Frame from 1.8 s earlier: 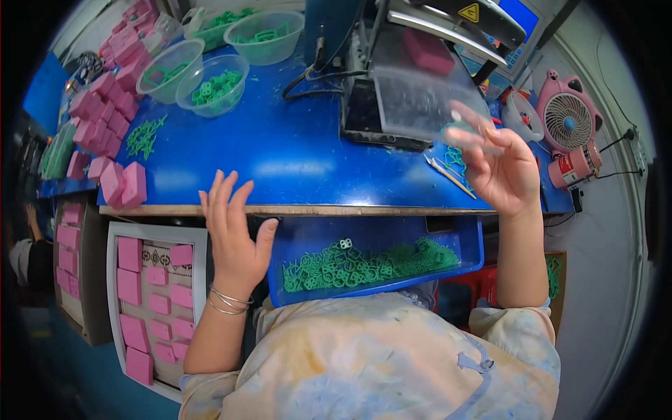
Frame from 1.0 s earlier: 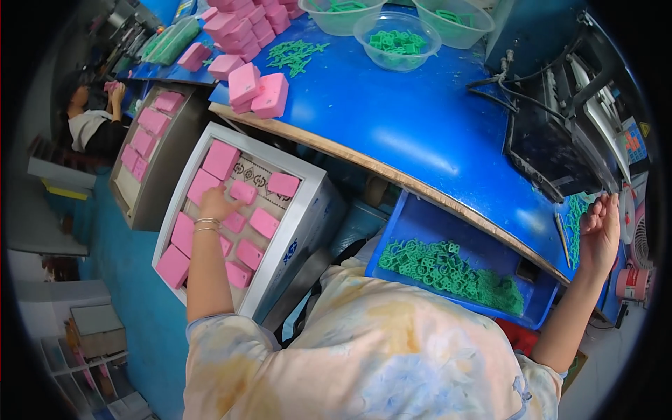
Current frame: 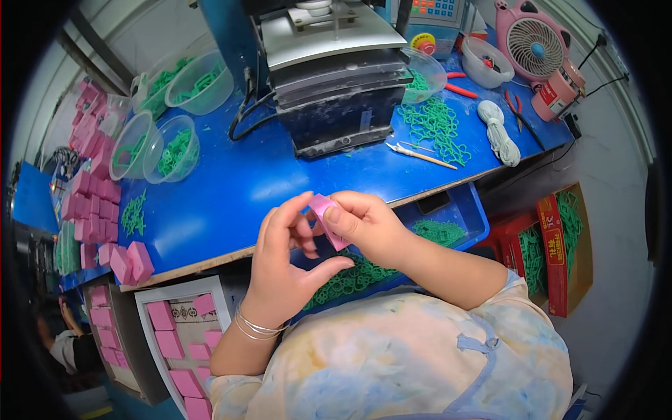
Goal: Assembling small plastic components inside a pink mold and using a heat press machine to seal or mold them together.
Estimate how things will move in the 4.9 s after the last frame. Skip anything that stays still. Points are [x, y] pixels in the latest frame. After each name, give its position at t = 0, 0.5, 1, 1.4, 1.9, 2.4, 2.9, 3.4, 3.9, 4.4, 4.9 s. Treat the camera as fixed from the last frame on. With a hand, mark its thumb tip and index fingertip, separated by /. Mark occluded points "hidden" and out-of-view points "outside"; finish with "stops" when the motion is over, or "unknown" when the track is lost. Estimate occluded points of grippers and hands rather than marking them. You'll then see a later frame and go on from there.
pink silicone mold: [330, 220] [333, 226] [341, 189] [322, 195] [328, 189] [257, 221] [285, 231] [277, 231] [287, 234] [293, 227] [312, 232]
small green looped plastic piece: hidden hidden hidden [322, 211] [310, 204] [248, 198] [286, 224] [302, 245] [307, 235] [296, 221] [304, 221]
left hand: [349, 264]/[312, 201] [325, 240]/[326, 201] [349, 239]/[317, 165] [321, 217]/[293, 168] [300, 217]/[287, 177] [199, 187]/[263, 181] [243, 198]/[294, 193] [244, 200]/[296, 206] [244, 199]/[294, 195] [248, 192]/[303, 193] [300, 209]/[305, 176]
right hand: [322, 211]/[330, 234] [323, 224]/[349, 226] [342, 171]/[320, 197] [337, 195]/[321, 210] [376, 151]/[330, 166] [318, 247]/[318, 239] [299, 234]/[280, 210] [312, 272]/[306, 254] [320, 235]/[309, 211] [321, 211]/[318, 190] [308, 210]/[310, 198]

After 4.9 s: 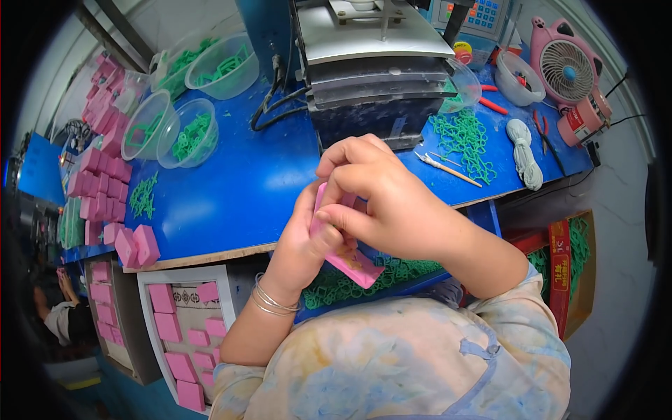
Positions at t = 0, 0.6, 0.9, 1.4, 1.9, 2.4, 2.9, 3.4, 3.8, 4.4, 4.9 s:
pink silicone mold: [338, 244] [335, 247] [335, 240] [307, 221] [345, 260] [342, 263] [345, 250] [341, 308] [320, 246] [332, 257] [347, 241]
small green looped plastic piece: [324, 224] [332, 225] [329, 222] [338, 206] [322, 213] [318, 218] [327, 240] [482, 82] hidden hidden hidden
left hand: [323, 213]/[329, 176] [300, 193]/[341, 197] [282, 188]/[342, 181] [242, 185]/[305, 176] [334, 224]/[331, 211] [329, 222]/[320, 212] [336, 235]/[327, 226] [340, 336]/[355, 294] [331, 274]/[322, 213] [265, 200]/[316, 200] [334, 231]/[324, 217]
right hand: [332, 215]/[336, 204] [330, 211]/[328, 189] [341, 219]/[338, 205] [359, 218]/[362, 208] [351, 225]/[346, 208] [351, 224]/[348, 211] [352, 216]/[362, 212] [494, 87]/[494, 92] [359, 308]/[361, 274] [337, 248]/[343, 233] [353, 237]/[356, 219]

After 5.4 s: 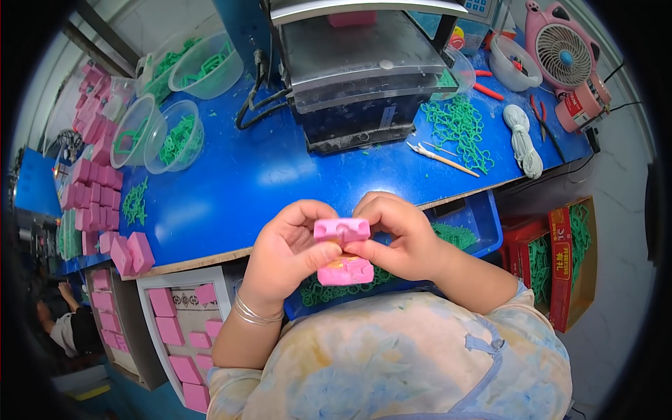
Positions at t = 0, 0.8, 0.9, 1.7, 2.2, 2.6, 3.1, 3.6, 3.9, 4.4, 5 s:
clear plastic plate: [359, 57] [359, 57] [359, 57] [359, 57] [380, 78] [381, 233] [358, 220] [361, 224] [397, 208] [368, 54] [364, 67]
pink silicone mold: [352, 19] [352, 19] [352, 19] [352, 19] [367, 27] [358, 191] [253, 184] [248, 194] [260, 189] [268, 207] [198, 277]
pink silicone mold: [343, 251] [327, 224] [331, 223] [378, 242] [257, 236] [340, 221] [314, 209] [351, 214] [391, 95] [356, 17] hidden
left hand: [339, 246]/[338, 222] [325, 228]/[326, 197] [316, 227]/[323, 189] [380, 286]/[367, 205] [321, 270]/[220, 188] [356, 253]/[332, 178] [342, 243]/[295, 178] [381, 264]/[366, 228] [278, 200]/[237, 175] [277, 227]/[253, 202] [211, 291]/[170, 287]
right hand: [348, 257]/[355, 239] [360, 229]/[361, 204] [355, 245]/[355, 218] [366, 183]/[357, 220] [426, 90]/[379, 125] [409, 282]/[367, 245] [399, 264]/[365, 235] [393, 283]/[361, 251] [483, 246]/[415, 191] [452, 81]/[410, 68] [467, 65]/[440, 67]

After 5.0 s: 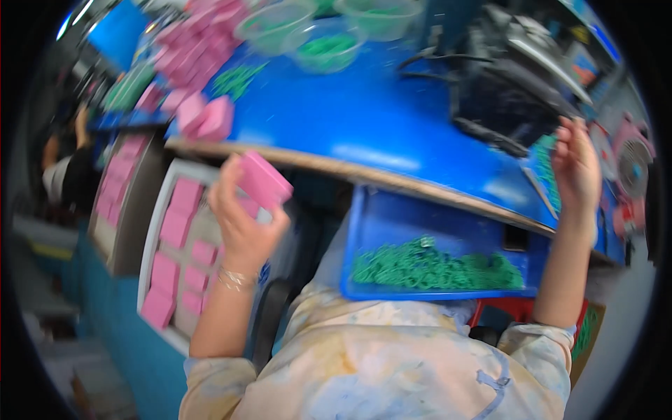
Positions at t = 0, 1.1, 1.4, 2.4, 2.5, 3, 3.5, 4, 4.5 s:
pink silicone mold: [264, 181] [221, 202] stops
pink silicone mold: [204, 253] [202, 243] [290, 233] [448, 222] [465, 216] [465, 178] [460, 182] [434, 197] [423, 206]
small green looped plastic piece: hidden hidden hidden hidden hidden [469, 185] [472, 182] [435, 182] [425, 198]
left hand: [268, 202]/[237, 166] [218, 254]/[195, 233] [302, 240]/[274, 204] [458, 237]/[460, 203] [460, 231]/[478, 178] [454, 196]/[462, 121] [483, 228]/[476, 138] [405, 134]/[457, 161] [388, 139]/[441, 164]
right hand: [578, 125]/[561, 117] [571, 131]/[560, 125] [397, 267]/[398, 228] [486, 220]/[476, 220] [468, 217]/[471, 220] [501, 191]/[456, 175] [486, 157]/[462, 175] [448, 223]/[464, 155] [459, 202]/[470, 168]

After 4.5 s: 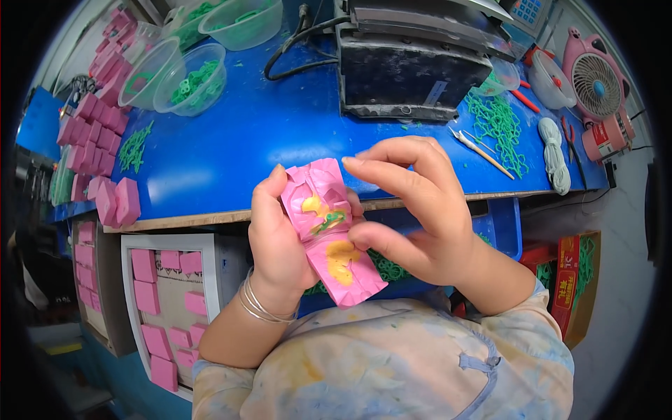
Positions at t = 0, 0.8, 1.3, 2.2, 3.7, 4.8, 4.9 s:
pink silicone mold: [330, 231] [343, 225] [351, 222] [345, 215] [320, 151] stops
small green looped plastic piece: [329, 222] [356, 213] [355, 209] [354, 202] [350, 217] [543, 70] [535, 64]
left hand: [268, 167]/[338, 175] [290, 156]/[354, 161] [395, 237]/[390, 178] [272, 151]/[360, 163] [359, 223]/[349, 211] [443, 412]/[476, 384] outside/[502, 410]
right hand: [362, 225]/[360, 183] [353, 222]/[345, 201] [355, 211]/[367, 199] [382, 215]/[386, 202] [384, 211]/[385, 203] [550, 101]/[546, 95] [544, 88]/[543, 85]

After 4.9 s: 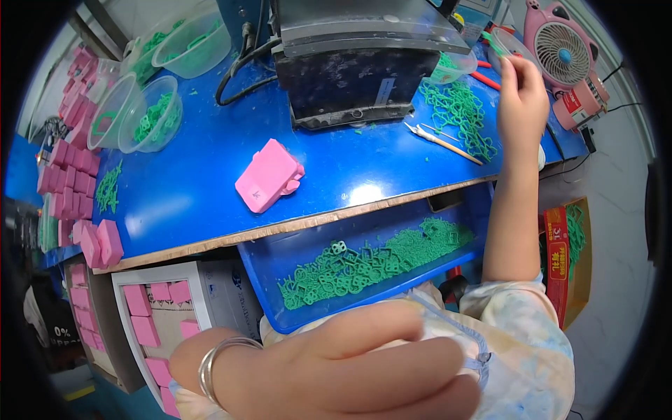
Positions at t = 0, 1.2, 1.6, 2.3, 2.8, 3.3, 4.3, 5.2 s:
pink silicone mold: [269, 175] [277, 249] [311, 262] [337, 237] [335, 262] [333, 268] [337, 258] [332, 262]
left hand: outside/[475, 416] [201, 215]/[293, 196] [247, 238]/[311, 207] [317, 241]/[300, 226] [319, 246]/[306, 221] [326, 254]/[321, 237] [325, 253]/[314, 231] [319, 251]/[327, 220]
right hand: [505, 67]/[503, 64] [313, 261]/[317, 237] [325, 237]/[339, 218] [348, 224]/[351, 222] [341, 257]/[339, 239] [341, 258]/[339, 239] [345, 242]/[342, 228] [334, 251]/[336, 233]

